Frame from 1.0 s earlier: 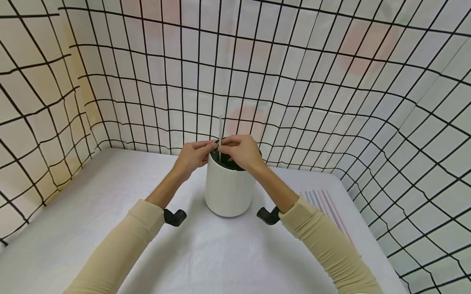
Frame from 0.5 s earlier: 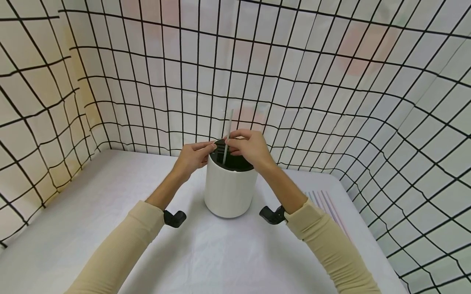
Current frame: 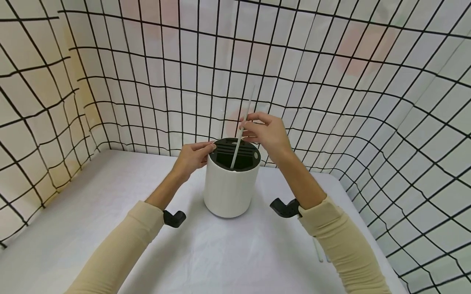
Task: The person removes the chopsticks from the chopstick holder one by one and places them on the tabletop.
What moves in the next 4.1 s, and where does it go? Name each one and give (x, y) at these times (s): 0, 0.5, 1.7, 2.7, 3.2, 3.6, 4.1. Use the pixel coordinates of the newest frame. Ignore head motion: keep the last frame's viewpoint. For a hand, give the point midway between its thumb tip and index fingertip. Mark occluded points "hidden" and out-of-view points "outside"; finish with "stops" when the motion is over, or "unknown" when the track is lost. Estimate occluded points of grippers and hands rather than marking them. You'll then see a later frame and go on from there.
pale white chopstick: (242, 129) (276, 111) (299, 201) (304, 223) stops
right hand: (245, 122) (278, 100) (300, 172) (302, 205) stops

